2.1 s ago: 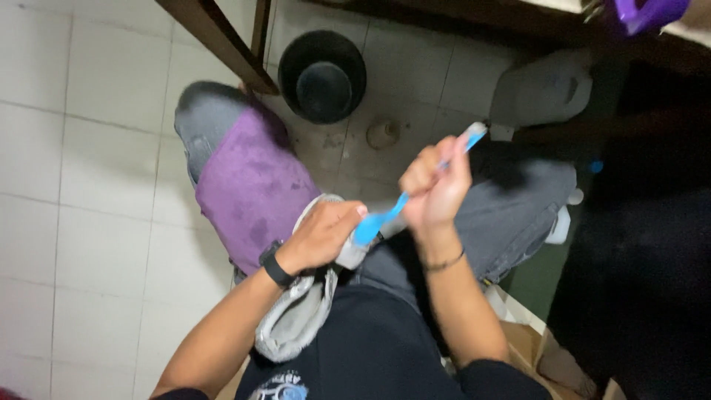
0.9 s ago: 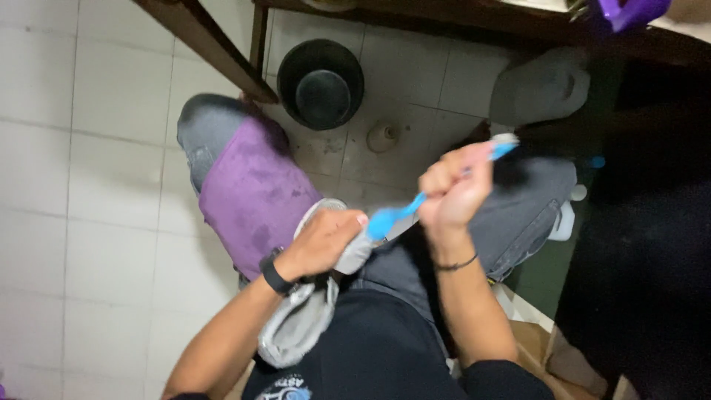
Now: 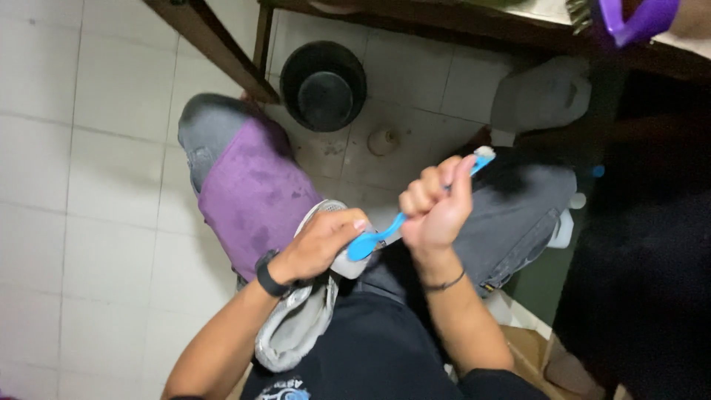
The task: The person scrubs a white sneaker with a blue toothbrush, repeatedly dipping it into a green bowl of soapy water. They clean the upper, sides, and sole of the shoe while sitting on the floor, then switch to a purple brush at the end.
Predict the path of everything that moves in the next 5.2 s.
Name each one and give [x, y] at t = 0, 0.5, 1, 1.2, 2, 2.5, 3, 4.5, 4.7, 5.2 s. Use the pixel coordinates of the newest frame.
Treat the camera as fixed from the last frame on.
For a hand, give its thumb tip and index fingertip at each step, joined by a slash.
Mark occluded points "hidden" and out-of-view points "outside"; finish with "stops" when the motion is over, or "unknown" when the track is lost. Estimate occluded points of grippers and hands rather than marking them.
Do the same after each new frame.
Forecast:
blue toothbrush: [420, 206] [470, 177] [432, 211] [472, 187] [598, 158] outside hidden [396, 201] [397, 202] [403, 197]
left hand: [362, 219]/[361, 236] [354, 228]/[367, 225] [357, 232]/[373, 231] [354, 232]/[370, 230] [324, 225]/[340, 214] [336, 226]/[340, 212] [343, 219]/[356, 212] [356, 219]/[364, 221] [358, 220]/[363, 228] [359, 214]/[358, 227]
right hand: [481, 153]/[454, 180] [518, 153]/[493, 173] [510, 167]/[473, 188] [537, 159]/[503, 179] outside/[650, 151] unknown

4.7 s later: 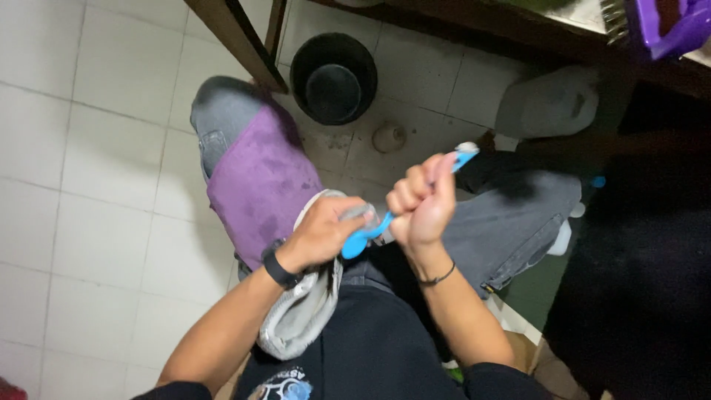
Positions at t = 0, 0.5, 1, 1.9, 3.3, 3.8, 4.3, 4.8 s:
blue toothbrush: [409, 202] [416, 198] [411, 201] [427, 188] [425, 189] [417, 187] [411, 189] [404, 186]
left hand: [369, 216]/[374, 225] [370, 211]/[369, 224] [373, 213]/[365, 233] [367, 208]/[349, 233] [368, 207]/[355, 233] [372, 208]/[352, 239] [365, 199]/[353, 232] [369, 195]/[356, 234]
right hand: [469, 150]/[447, 177] [468, 152]/[444, 175] [459, 150]/[438, 176] [478, 144]/[456, 168] [464, 141]/[447, 166] [456, 139]/[442, 163] [454, 138]/[439, 161] [451, 137]/[436, 159]

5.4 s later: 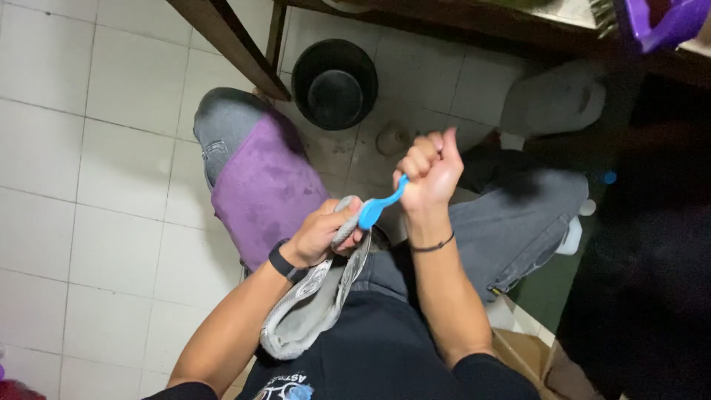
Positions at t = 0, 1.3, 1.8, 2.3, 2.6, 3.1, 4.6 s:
blue toothbrush: [405, 181] [563, 151] outside [576, 48] [504, 155] [420, 198] [445, 190]
left hand: [363, 198]/[361, 239] [358, 208]/[360, 226] [369, 227]/[369, 222] [373, 234]/[376, 215] [370, 216]/[370, 225] [371, 217]/[379, 216] [372, 224]/[383, 221]
right hand: [448, 133]/[435, 154] [652, 146]/[593, 150] unknown

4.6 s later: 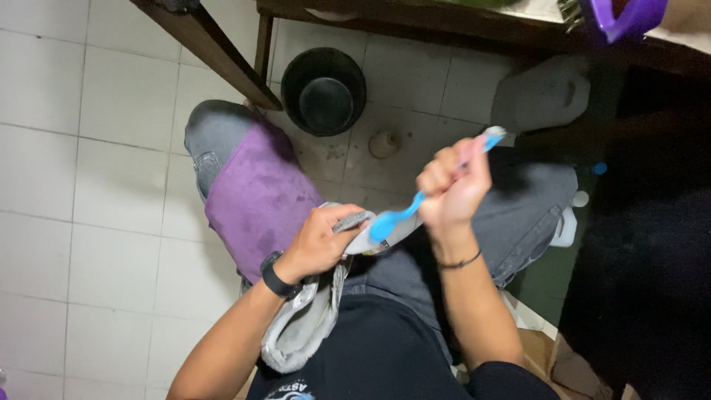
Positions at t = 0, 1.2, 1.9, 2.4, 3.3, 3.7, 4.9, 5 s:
blue toothbrush: [435, 187] [441, 198] [405, 209] [421, 201] [414, 204] [429, 186] [425, 178] [409, 194]
left hand: [365, 224]/[376, 220] [369, 224]/[359, 242] [370, 217]/[358, 240] [369, 216]/[355, 241] [367, 214]/[358, 239] [367, 212]/[355, 238] [361, 212]/[360, 236] [365, 207]/[359, 239]
right hand: [478, 142]/[455, 167] [498, 158]/[470, 184] [460, 157]/[438, 184] [461, 152]/[441, 180] [463, 157]/[439, 185] [475, 143]/[453, 169] [471, 128]/[449, 155] [461, 134]/[439, 165]

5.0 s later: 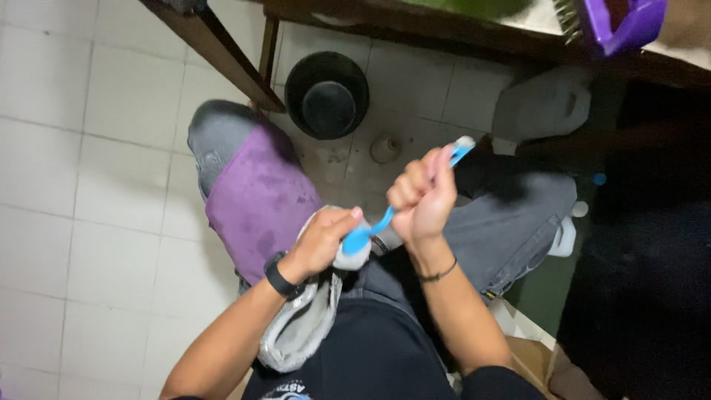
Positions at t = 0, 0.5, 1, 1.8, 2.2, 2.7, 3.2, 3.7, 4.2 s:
white-grey sneaker: [312, 289] [311, 289] [311, 289] [308, 290] [309, 290] [304, 291] [305, 290] [261, 283] [269, 265]
blue toothbrush: [407, 198] [405, 203] [451, 173] [482, 177] [438, 208] [479, 190] [431, 215] [497, 163] outside
left hand: [362, 210]/[356, 241] [368, 212]/[356, 246] [361, 218]/[346, 244] [360, 222]/[362, 240] [360, 233]/[377, 233] [358, 238]/[373, 237] [351, 237]/[372, 233] [272, 210]/[287, 202] [273, 281]/[274, 268]
right hand: [459, 140]/[437, 170] [457, 143]/[434, 173] [488, 139]/[469, 165] [545, 146]/[520, 169] [517, 164]/[487, 189] [531, 167]/[502, 188] [508, 170]/[481, 195] [564, 220]/[506, 168] unknown

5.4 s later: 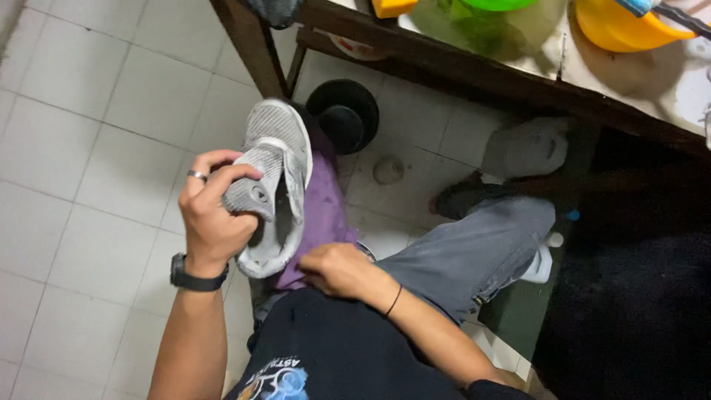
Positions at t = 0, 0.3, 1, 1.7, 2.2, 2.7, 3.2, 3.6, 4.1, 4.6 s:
white-grey sneaker: [272, 187] [274, 180] [276, 181] [359, 170] [546, 296] [493, 244] [300, 206] [280, 197] [303, 203] [302, 230]
purple scrub brush: [589, 48] [589, 48] [589, 48] [589, 48] outside [285, 6] [287, 137] [457, 119] [570, 22] [552, 25]
purple cloth: [322, 217] [321, 224] [290, 288] stops
left hand: [244, 195]/[258, 179] [240, 189]/[259, 174] [265, 204]/[267, 171] [246, 124]/[249, 106] outside [304, 45]/[297, 46] [298, 196]/[300, 184] [409, 168]/[434, 154] [508, 70]/[560, 45] [402, 160]/[400, 100]
right hand: [308, 281]/[306, 269] [274, 301]/[281, 294] [291, 216]/[272, 179] [383, 215]/[350, 185] [556, 336]/[566, 332] [498, 306]/[508, 269] [325, 204]/[312, 169] [297, 232]/[288, 195] [318, 216]/[328, 220] [322, 213]/[336, 199]

